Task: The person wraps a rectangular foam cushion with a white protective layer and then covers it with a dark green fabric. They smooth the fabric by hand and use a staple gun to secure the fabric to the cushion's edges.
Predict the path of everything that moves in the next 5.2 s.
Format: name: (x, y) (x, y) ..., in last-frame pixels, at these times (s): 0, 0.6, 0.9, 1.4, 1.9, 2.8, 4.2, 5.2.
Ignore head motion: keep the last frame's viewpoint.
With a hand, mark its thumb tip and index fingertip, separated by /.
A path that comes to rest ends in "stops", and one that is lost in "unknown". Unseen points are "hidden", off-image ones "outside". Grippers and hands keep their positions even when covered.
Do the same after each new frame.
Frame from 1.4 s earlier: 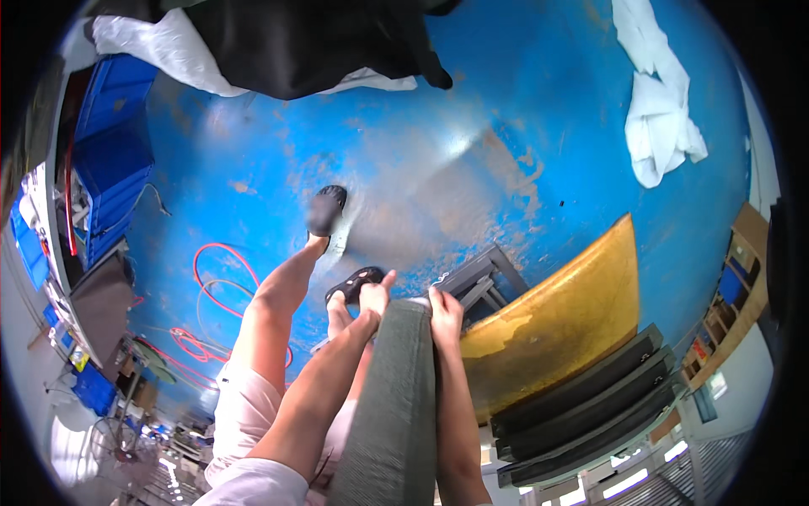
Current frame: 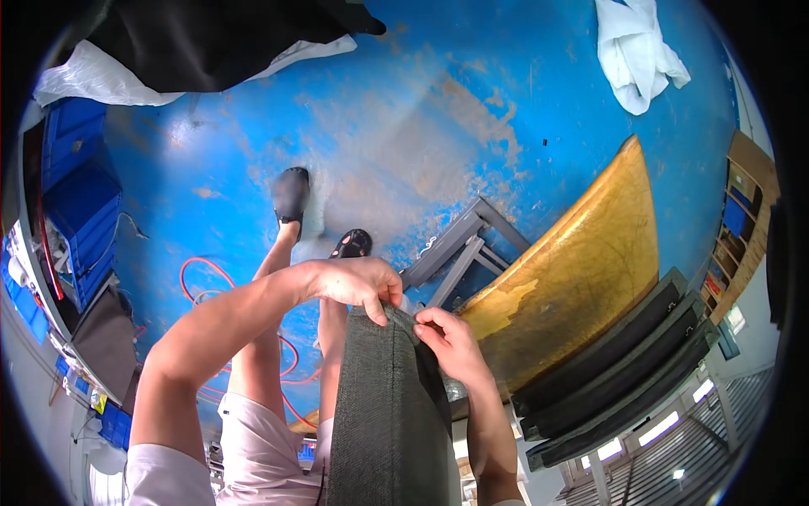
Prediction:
dark green fabric-covered cushion: (389, 417) (386, 421) (387, 415) (381, 414) (378, 415) (380, 397) outside outside
left hand: (385, 325)/(393, 309) (376, 323)/(386, 311) (391, 305)/(392, 296) (418, 261)/(396, 274) (410, 273)/(381, 275) (425, 248)/(402, 250) outside/(383, 473) outside
right hand: (417, 329)/(420, 325) (411, 349)/(417, 336) (414, 312)/(422, 312) (416, 257)/(418, 252) (394, 264)/(395, 262) (410, 244)/(412, 251) outside outside

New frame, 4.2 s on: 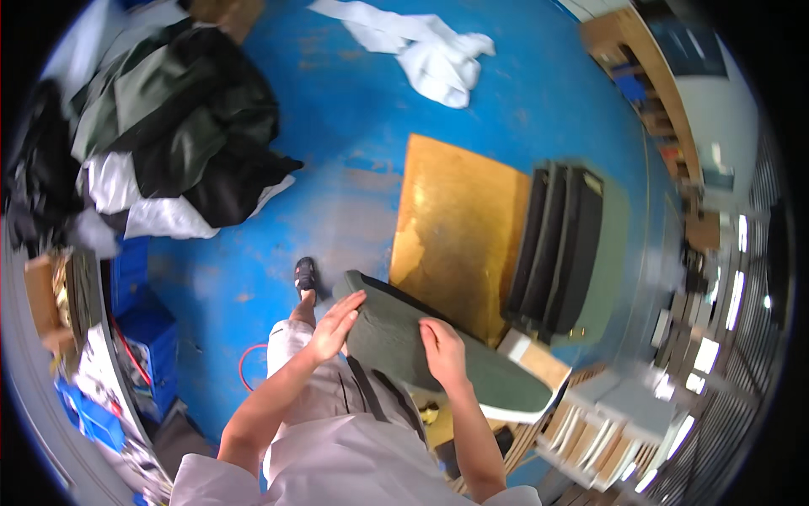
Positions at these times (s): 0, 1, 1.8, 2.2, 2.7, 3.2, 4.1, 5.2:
dark green fabric-covered cushion: (423, 348) (580, 452) (568, 472) (569, 473) (536, 425) (574, 449) (554, 455) (522, 478)
left hand: (357, 316)/(363, 301) (579, 481)/(588, 471) (603, 462)/(606, 464) (601, 445)/(604, 448) (550, 408)/(548, 401) (571, 450)/(595, 431) (536, 477)/(550, 468) outside/(504, 500)
right hand: (425, 329)/(425, 323) (574, 449)/(577, 433) (584, 468)/(596, 479) (555, 475)/(578, 469) (491, 470)/(501, 457) (574, 463)/(579, 454) (501, 476)/(507, 462) (451, 497)/(470, 483)

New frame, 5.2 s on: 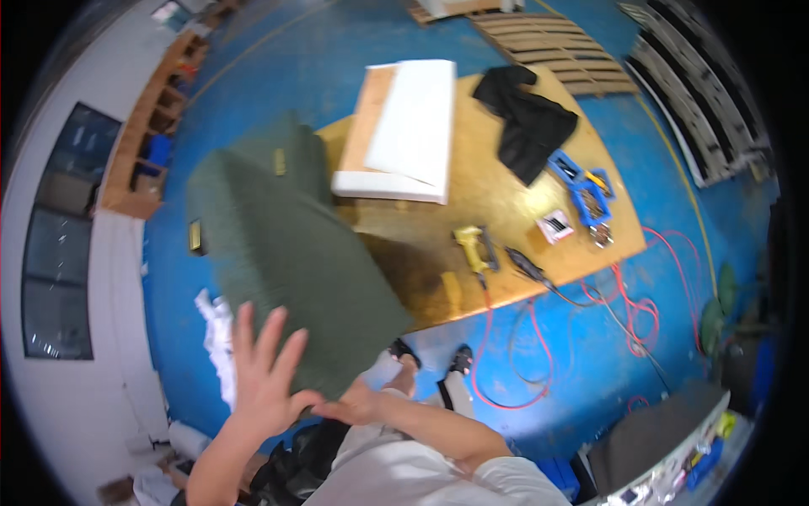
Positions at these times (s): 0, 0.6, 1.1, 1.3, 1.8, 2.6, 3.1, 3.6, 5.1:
dark green fabric-covered cushion: (297, 278) (286, 286) (278, 273) (280, 286) (268, 289) (246, 283) (271, 292) (252, 318) (265, 299)
yellow pneumatic staple gun: (474, 249) (476, 244) (420, 356) (388, 428) (353, 407) (342, 412) (460, 344) (475, 263) (475, 263)
left hand: (327, 393)/(301, 327) (270, 425)/(228, 379) (315, 387)/(289, 337) (320, 367)/(303, 326) (307, 364)/(304, 323) (290, 378)/(311, 340) (207, 216)/(185, 203) (198, 349)/(168, 305) (273, 284)/(278, 261)
right hand: (315, 407)/(300, 385) (465, 267)/(481, 251) (412, 375)/(413, 348) (376, 415)/(379, 389) (347, 403)/(353, 380) (334, 412)/(338, 389) (452, 361)/(451, 343) (441, 249)/(444, 234) (213, 330)/(209, 256)

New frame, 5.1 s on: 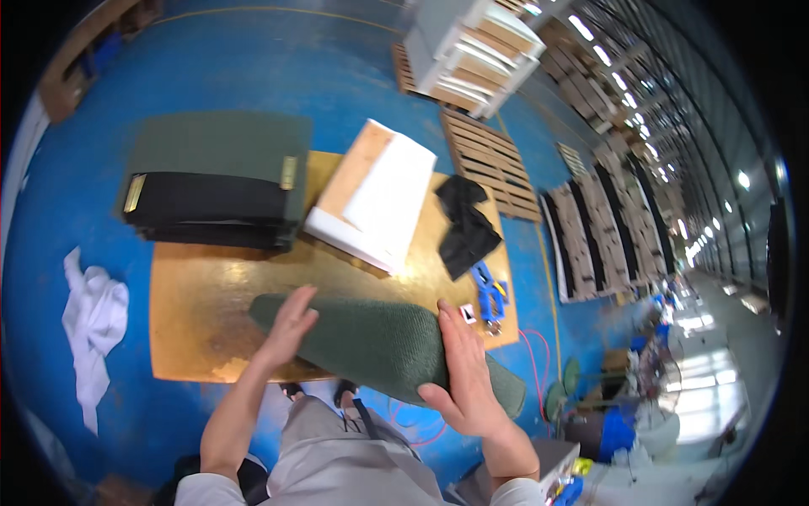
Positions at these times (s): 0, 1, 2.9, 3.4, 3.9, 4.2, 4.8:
dark green fabric-covered cushion: (386, 348) (371, 346) (400, 346) (387, 383) (367, 387) (374, 380) (379, 380)
left hand: (318, 319)/(308, 291) (401, 350)/(398, 324) (447, 358)/(440, 342) (436, 390)/(427, 375) (432, 396)/(423, 377) (435, 388)/(426, 367) (434, 398)/(417, 383)
right hand: (420, 384)/(445, 314) (447, 372)/(439, 364) (451, 381)/(435, 369) (454, 404)/(446, 396) (444, 401)/(440, 403) (458, 393)/(450, 395) (424, 405)/(437, 415)

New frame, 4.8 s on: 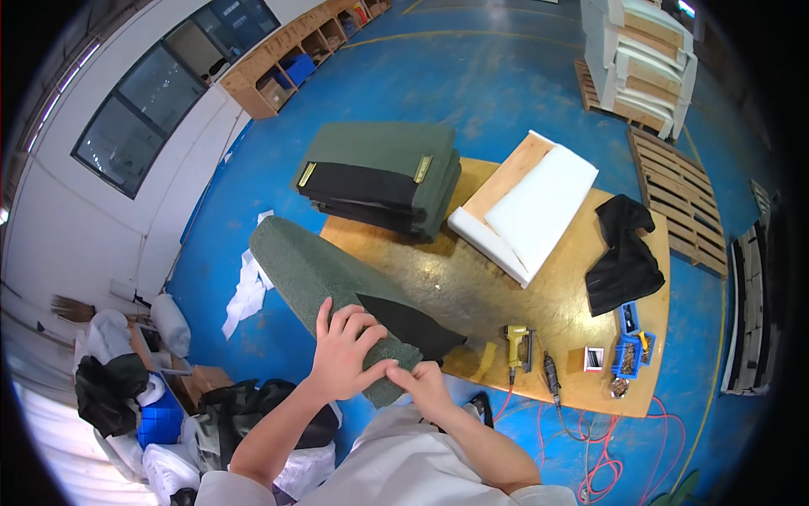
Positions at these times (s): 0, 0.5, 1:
dark green fabric-covered cushion: (348, 307) (359, 301) (406, 300)
left hand: (391, 360)/(381, 333) (389, 379)/(371, 333) (372, 373)/(357, 334)
right hand: (390, 368)/(407, 393) (388, 374)/(391, 393) (422, 362)/(417, 369)

